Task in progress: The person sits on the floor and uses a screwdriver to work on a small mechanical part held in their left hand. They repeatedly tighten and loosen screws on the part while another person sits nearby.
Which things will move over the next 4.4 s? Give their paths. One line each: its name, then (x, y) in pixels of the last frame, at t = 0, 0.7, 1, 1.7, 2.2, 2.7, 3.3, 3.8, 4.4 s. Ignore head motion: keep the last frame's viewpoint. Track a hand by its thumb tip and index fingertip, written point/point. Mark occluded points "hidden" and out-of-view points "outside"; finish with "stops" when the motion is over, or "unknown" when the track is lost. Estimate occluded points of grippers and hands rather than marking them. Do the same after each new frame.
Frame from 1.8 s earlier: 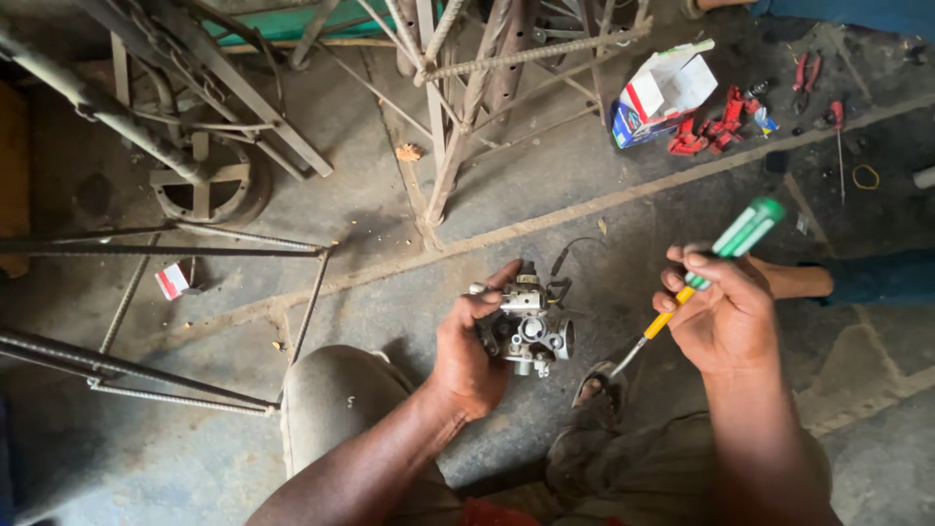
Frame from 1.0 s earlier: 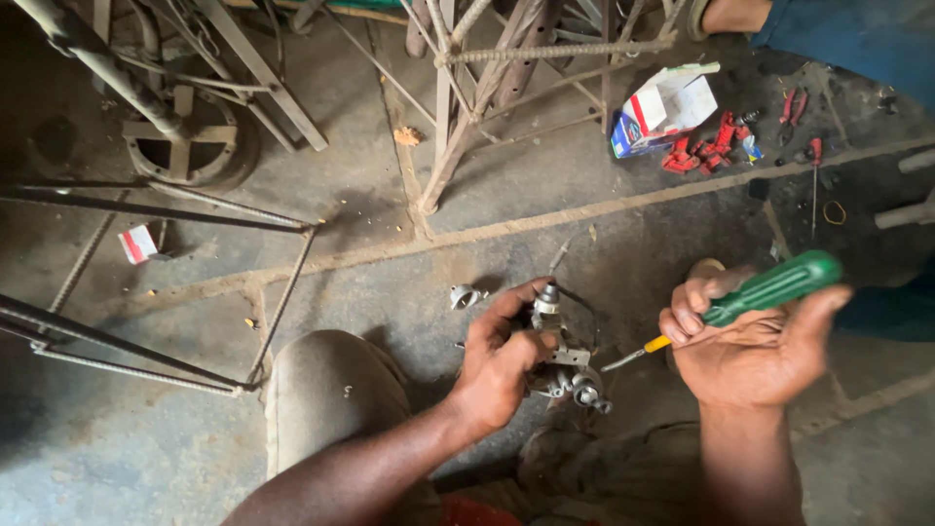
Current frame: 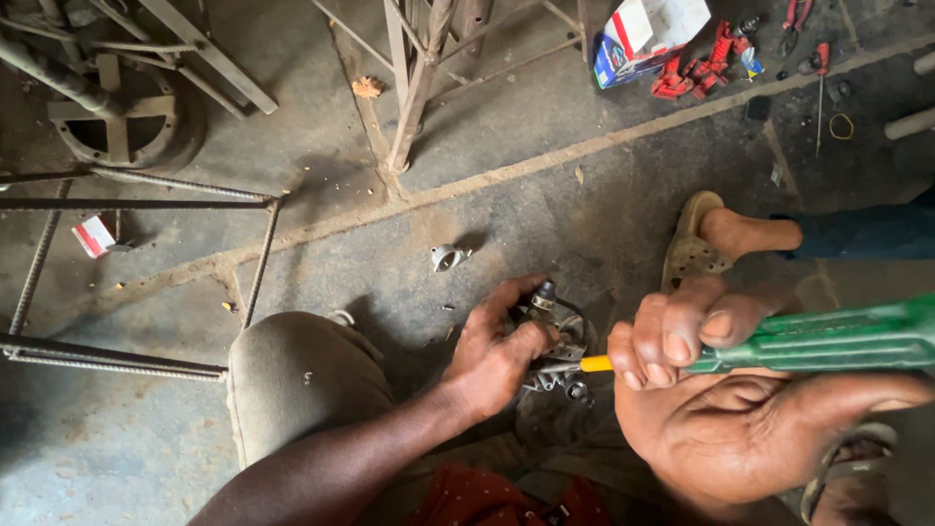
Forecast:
metal carburetor: (557, 351) (560, 361) (560, 363) (606, 508) (641, 486) (642, 506) (614, 418) (616, 404) (619, 407)
green screwdriver handle: (818, 339) (840, 382) (831, 352) (703, 210) (669, 215) (790, 189) (825, 273) (781, 293) (756, 301)
screwdriver shaft with yellow sleeve: (589, 364) (591, 373) (592, 371) (671, 361) (670, 354) (700, 354) (570, 270) (562, 258) (543, 252)
left hand: (544, 334)/(543, 284) (554, 344)/(551, 288) (553, 346)/(550, 290) (614, 482)/(674, 397) (633, 472)/(695, 417) (640, 498)/(696, 454) (576, 396)/(616, 256) (573, 391)/(595, 236) (584, 401)/(585, 237)
right hand: (926, 391)/(714, 365) outside/(717, 395) (929, 405)/(716, 375) (719, 207)/(674, 205) (685, 207)/(645, 213) (829, 157)/(779, 173) (805, 295)/(838, 240) (750, 327)/(775, 280) (733, 328)/(753, 286)

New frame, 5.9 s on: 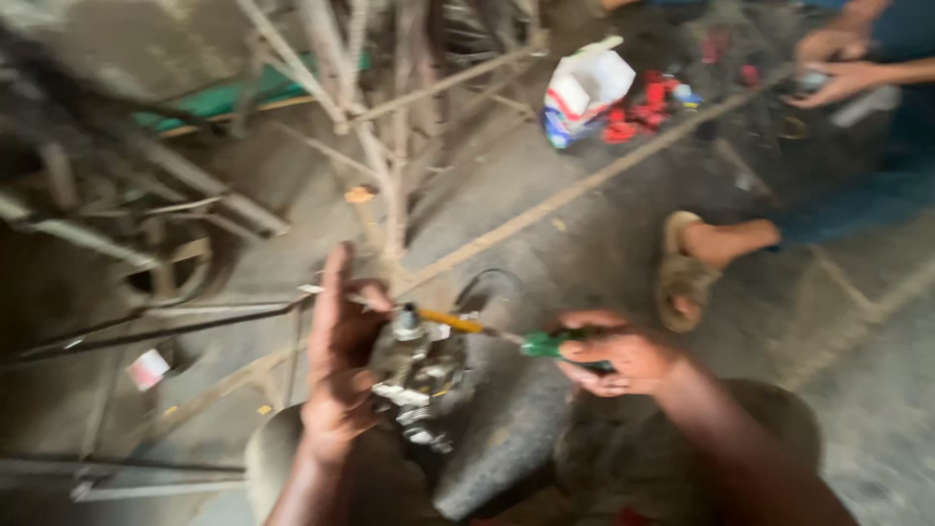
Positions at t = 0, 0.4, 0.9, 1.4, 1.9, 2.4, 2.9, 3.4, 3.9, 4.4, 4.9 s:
metal carburetor: (416, 373) (408, 383) (409, 367) (405, 368) (353, 311) (338, 307) (325, 322) (388, 302) (340, 322) (420, 378) (418, 389)
green screwdriver handle: (562, 348) (546, 372) (521, 360) (520, 371) (636, 339) (606, 329) (576, 320) (547, 311) (609, 272) (648, 282) (595, 305)
screwdriver shaft with yellow sleeve: (435, 317) (424, 330) (426, 324) (425, 327) (559, 332) (514, 372) (508, 349) (501, 323) (505, 225) (565, 267) (453, 302)
left hand: (370, 385)/(344, 253) (360, 387)/(345, 258) (368, 367)/(355, 256) (358, 360)/(362, 255) (281, 297)/(320, 266) (267, 301)/(286, 288) (254, 313)/(297, 270) (320, 287)/(356, 252) (242, 321)/(315, 237) (347, 355)/(423, 280) (348, 337)/(414, 298)
right hand: (573, 345)/(560, 354) (548, 366)/(530, 368) (513, 375)/(515, 350) (500, 384)/(484, 349) (629, 354)/(619, 332) (531, 388)/(531, 382) (511, 388)/(519, 380) (525, 326)/(516, 310) (615, 298)/(604, 253) (629, 313)/(651, 277) (579, 326)/(587, 295)

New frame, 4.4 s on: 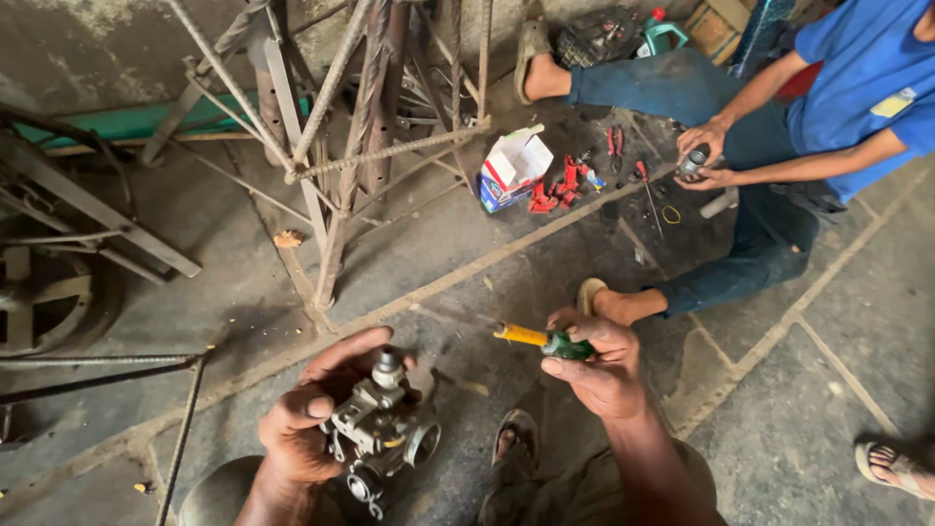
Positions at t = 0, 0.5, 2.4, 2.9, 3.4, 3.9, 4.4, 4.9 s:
metal carburetor: (380, 428) (370, 440) hidden hidden hidden outside stops
green screwdriver handle: (568, 346) (528, 364) hidden hidden (439, 454) (415, 522) (408, 524) outside
screwdriver shaft with yellow sleeve: (504, 330) (407, 357) hidden hidden hidden (401, 479) (393, 475) (378, 489)
left hand: (315, 406)/(385, 336) (311, 389)/(368, 352) unknown
right hand: (553, 372)/(571, 342) (514, 382)/(522, 355) unknown

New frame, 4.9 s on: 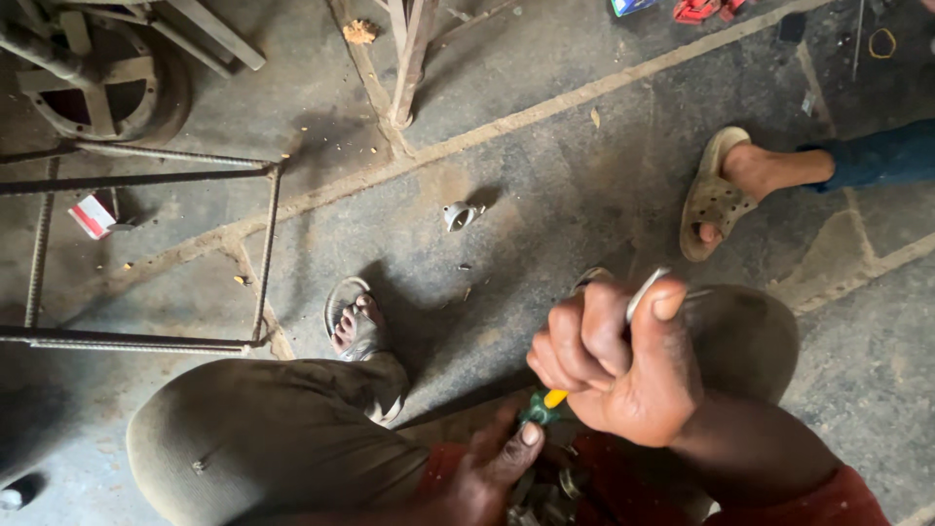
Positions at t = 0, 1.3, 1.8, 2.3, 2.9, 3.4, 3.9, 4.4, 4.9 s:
metal carburetor: (552, 489) (506, 321) (614, 327) (621, 335) (623, 339) (621, 340) (623, 347) (621, 374) (622, 365)
green screwdriver handle: (538, 413) (657, 198) outside outside outside outside outside outside (913, 305)
screwdriver shaft with yellow sleeve: (557, 396) (543, 181) (758, 268) (802, 364) (701, 340) (703, 325) (687, 334) (707, 350) (709, 336)
left hand: (528, 436)/(526, 410) (496, 276)/(511, 266) (606, 283)/(612, 279) (624, 289)/(620, 293) (623, 304)/(623, 296) (627, 312)/(627, 299) (628, 320)/(630, 305) (628, 339)/(634, 330) (618, 334)/(628, 324)
right hand: (691, 290)/(631, 366) (647, 216)/(659, 177) outside outside outside outside outside/(908, 334) outside/(920, 359) outside

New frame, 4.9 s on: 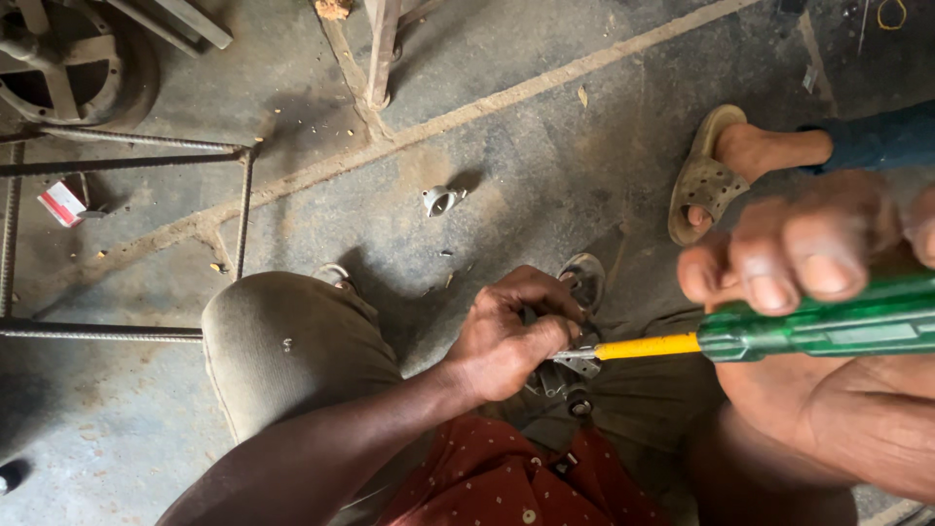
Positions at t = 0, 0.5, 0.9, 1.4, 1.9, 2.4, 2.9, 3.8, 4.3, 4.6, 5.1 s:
metal carburetor: (565, 367) (563, 366) (556, 353) (559, 350) (562, 348) (564, 353) (557, 341) (549, 337) stops
green screwdriver handle: (825, 324) (874, 335) (826, 265) (839, 334) (842, 303) (857, 333) (845, 321) (812, 293) (823, 310) (823, 272) (801, 260)
screwdriver shaft with yellow sleeve: (621, 349) (607, 351) (601, 333) (601, 347) (602, 338) (614, 348) (606, 338) (587, 337) (593, 338) (593, 326) (600, 325)
left hand: (563, 334)/(574, 324) (555, 324)/(571, 319) (546, 309)/(562, 300) (548, 306)/(562, 300) (552, 306)/(563, 298) (556, 307)/(565, 301) (545, 299)/(555, 290) (528, 290)/(544, 284) stops
right hand: outside/(889, 310) (923, 347)/(850, 314) outside/(752, 245) (733, 375)/(817, 281) (714, 329)/(778, 292) (722, 317)/(818, 289) (721, 316)/(817, 294) (677, 351)/(730, 295) (676, 315)/(749, 295) (688, 308)/(766, 286) (743, 294)/outside

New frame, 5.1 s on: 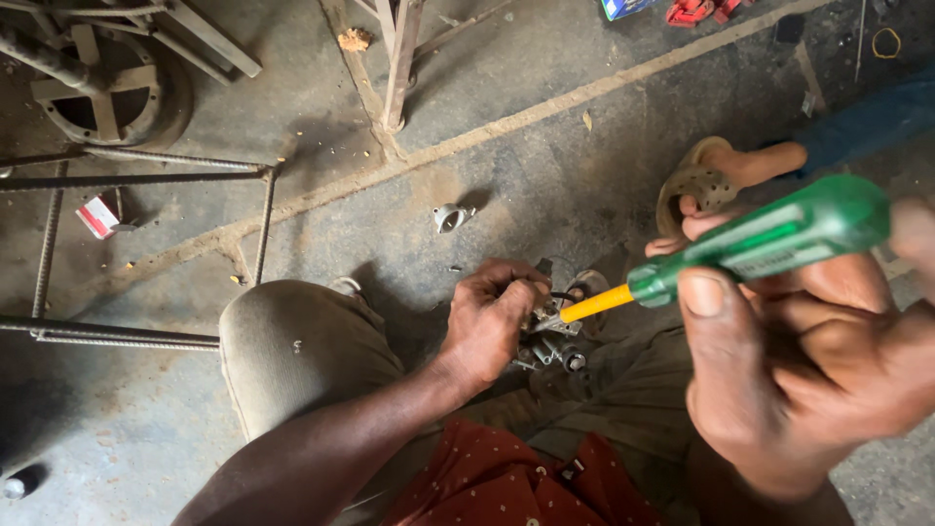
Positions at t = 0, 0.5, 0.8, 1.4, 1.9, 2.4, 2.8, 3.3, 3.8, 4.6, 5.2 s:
metal carburetor: (552, 335) (551, 338) (551, 343) (543, 347) (511, 341) (510, 344) (523, 342) (518, 351) (527, 346) stops
green screwdriver handle: (763, 241) (760, 236) (786, 258) (770, 369) (680, 297) (709, 291) (721, 285) (725, 306) (766, 325) (765, 290) (762, 239)
screwdriver shaft with yellow sleeve: (581, 308) (581, 311) (585, 319) (571, 350) (595, 332) (630, 345) (567, 333) (565, 334) (562, 341) (564, 333) (564, 317)
left hand: (527, 289)/(542, 292) (528, 292)/(545, 295) (535, 297)/(546, 294) (531, 290)/(539, 297) (500, 289)/(508, 290) (500, 285)/(512, 287) (519, 287)/(524, 293) (515, 285)/(519, 294) (523, 282)/(523, 300) stops
right hand: (713, 275)/(885, 199) (711, 274)/(860, 200) (706, 287)/(772, 250) (675, 404)/(692, 314) (631, 350)/(757, 257) (637, 357)/(805, 248) (694, 324)/(816, 243) (702, 350)/(842, 237) (736, 359)/(810, 283) (679, 288)/(836, 236) (657, 278)/(730, 241)

